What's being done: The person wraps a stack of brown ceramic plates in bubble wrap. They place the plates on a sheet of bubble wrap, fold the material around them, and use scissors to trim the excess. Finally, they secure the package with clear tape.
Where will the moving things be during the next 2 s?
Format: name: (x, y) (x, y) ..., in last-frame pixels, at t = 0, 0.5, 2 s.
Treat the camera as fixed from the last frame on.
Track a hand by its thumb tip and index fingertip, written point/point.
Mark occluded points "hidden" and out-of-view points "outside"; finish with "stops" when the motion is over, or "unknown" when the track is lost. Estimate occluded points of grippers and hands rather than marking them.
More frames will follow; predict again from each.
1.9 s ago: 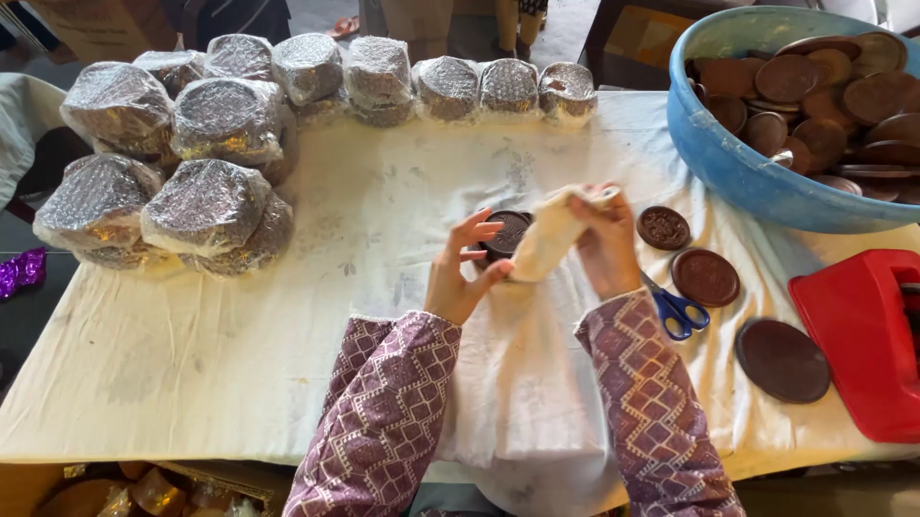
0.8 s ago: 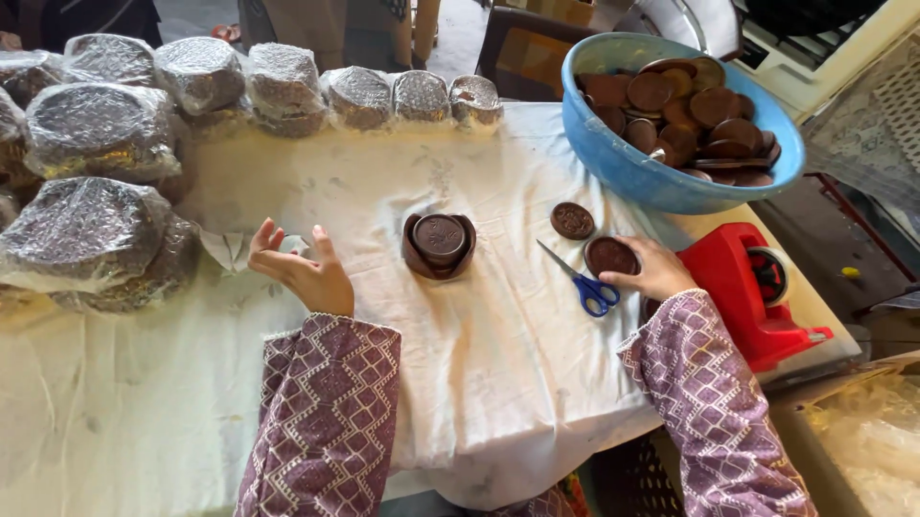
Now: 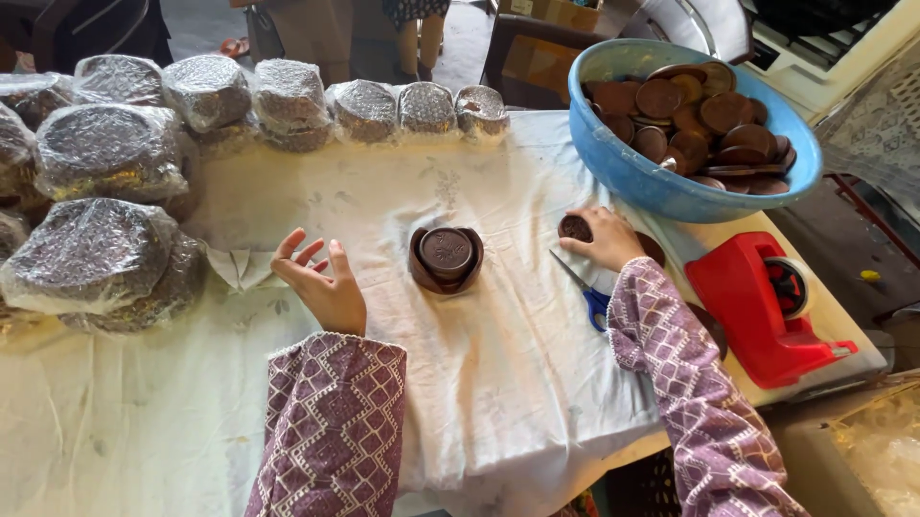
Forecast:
small carved brown plate: (578, 230) (633, 250) (652, 270)
left hand: (334, 245)/(298, 232) (374, 264)/(367, 261) (259, 501)/(259, 493)
right hand: (556, 246)/(570, 211) (612, 244)/(632, 225) (488, 366)/(489, 303)

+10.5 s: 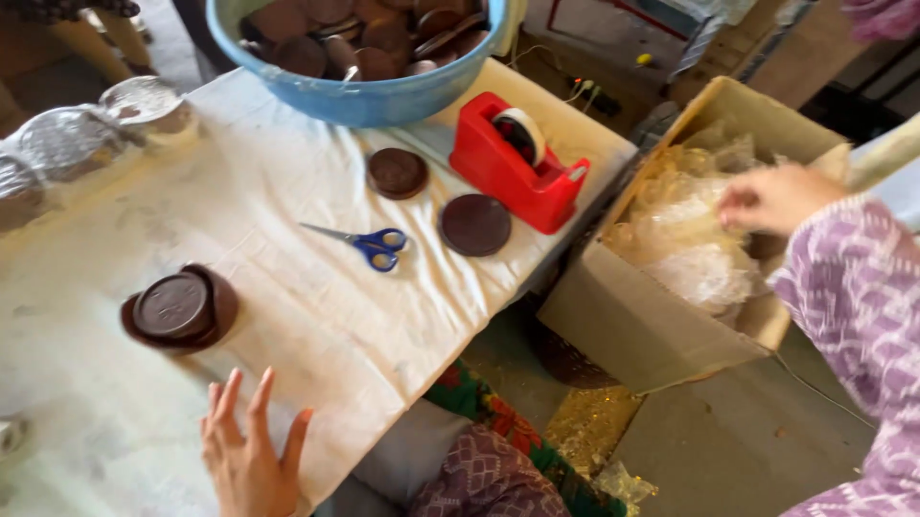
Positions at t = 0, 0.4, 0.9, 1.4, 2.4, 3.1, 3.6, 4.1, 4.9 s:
clear bubble wrap sheet: (690, 244) (684, 231) (705, 219) (615, 239) (535, 229) (322, 238) (447, 246) (510, 288) (492, 311)
crumpled bubble wrap piece: hidden hidden (717, 288) (708, 265) (614, 310) (785, 195) (696, 227) (687, 230) (683, 219)
left hand: (309, 412)/(267, 373) (304, 414)/(274, 385) (315, 403)/(287, 377) (576, 259)/(557, 235) (495, 261)/(502, 251) (379, 275)/(388, 264) (423, 284)/(403, 269) (449, 288)/(438, 274) (436, 300)/(429, 285)
right hand: (717, 224)/(720, 218) (716, 289)/(696, 259) (772, 205)/(777, 194) (686, 246)/(663, 221) (651, 302)/(646, 267) (861, 202)/(873, 176) (658, 257)/(654, 255) (653, 287)/(647, 281) (648, 259)/(644, 250)

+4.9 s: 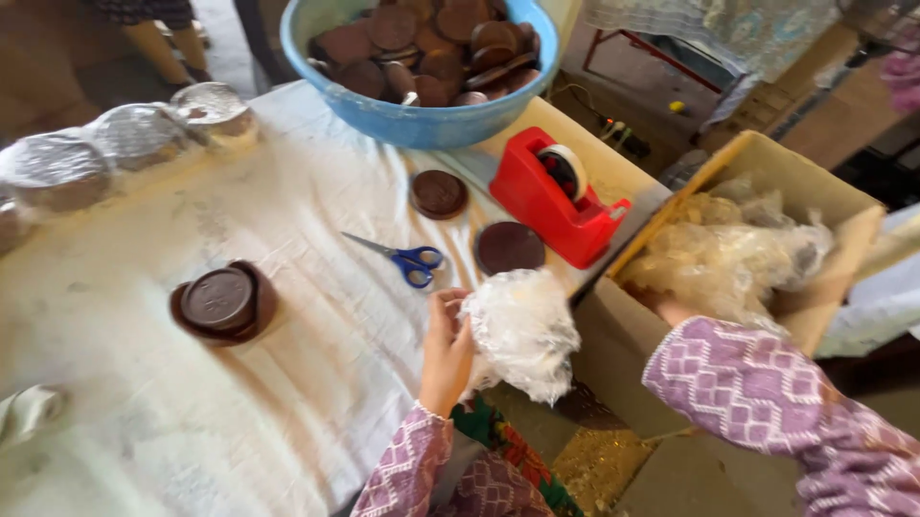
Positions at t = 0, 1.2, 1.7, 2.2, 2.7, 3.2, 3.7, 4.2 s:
clear bubble wrap sheet: (519, 330) (224, 338) (294, 276) (268, 298) (271, 259) (259, 257) (260, 287) (239, 308)
left hand: (467, 312)/(462, 297) (155, 362)/(140, 356) (193, 333)/(185, 334) (210, 319)/(213, 322) (86, 364)/(103, 359) (237, 316)/(222, 310) (4, 402)/outside (125, 331)/(151, 321)
right hand: (672, 301)/(668, 291) (274, 261)/(266, 242) (322, 198)/(311, 199) (317, 223)/(295, 219) (323, 210)/(314, 198) (321, 205)/(307, 203) (339, 183)/(331, 186) (308, 210)/(302, 223)

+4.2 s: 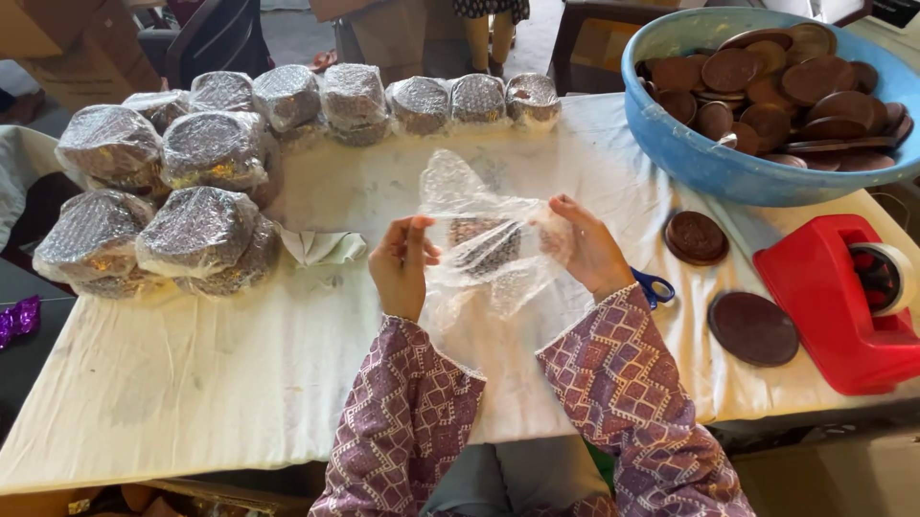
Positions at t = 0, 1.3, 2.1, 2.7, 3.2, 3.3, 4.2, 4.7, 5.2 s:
clear bubble wrap sheet: (486, 244) (444, 251) (472, 257) (472, 258) (462, 275) (442, 279) (478, 257) (477, 274) (469, 276)
left hand: (422, 222)/(435, 223) (529, 244)/(501, 201) (483, 227)/(457, 218) (455, 218)/(453, 221) (461, 223)/(441, 199) (490, 232)/(478, 202) (445, 222)/(440, 213) (450, 221)/(397, 200) (512, 253)/(496, 228)
right hand: (570, 192)/(558, 201) (529, 219)/(532, 211) (561, 194)/(564, 194) (552, 201)/(556, 196) (519, 226)/(519, 215) (514, 232)/(511, 214) (563, 194)/(574, 189) (561, 207)/(568, 199) (536, 237)/(528, 197)

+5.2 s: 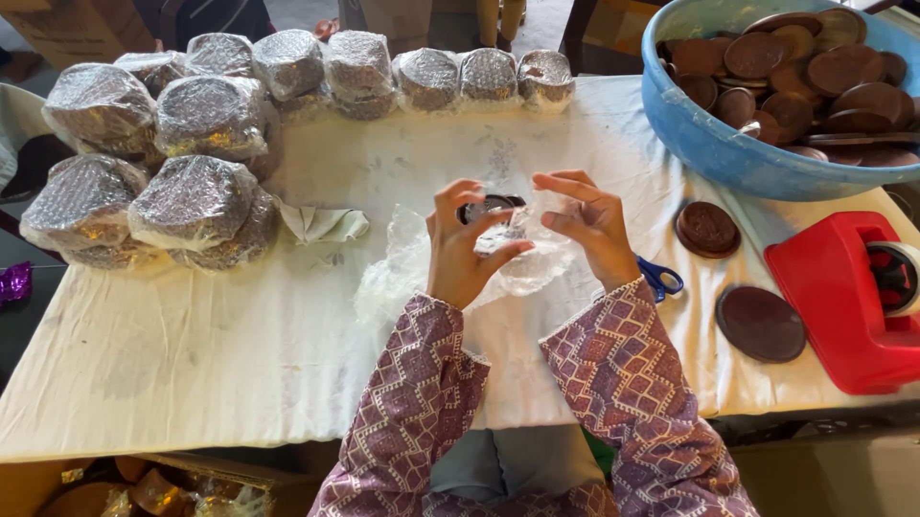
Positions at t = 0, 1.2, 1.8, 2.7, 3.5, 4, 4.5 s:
small scrap of clear tape: hidden hidden hidden (488, 212) (426, 174) (467, 174) (479, 181)
left hand: (521, 237)/(506, 210) (510, 227)/(491, 221) (515, 231)/(510, 206) (491, 212)/(482, 207) (502, 231)/(450, 170) (501, 233)/(490, 214) (499, 246)/(496, 220)
right hand: (546, 221)/(541, 179) (536, 212)/(540, 166) (530, 232)/(532, 171) (517, 248)/(505, 180) (509, 221)/(527, 208) (511, 234)/(521, 227) (510, 260)/(528, 239)

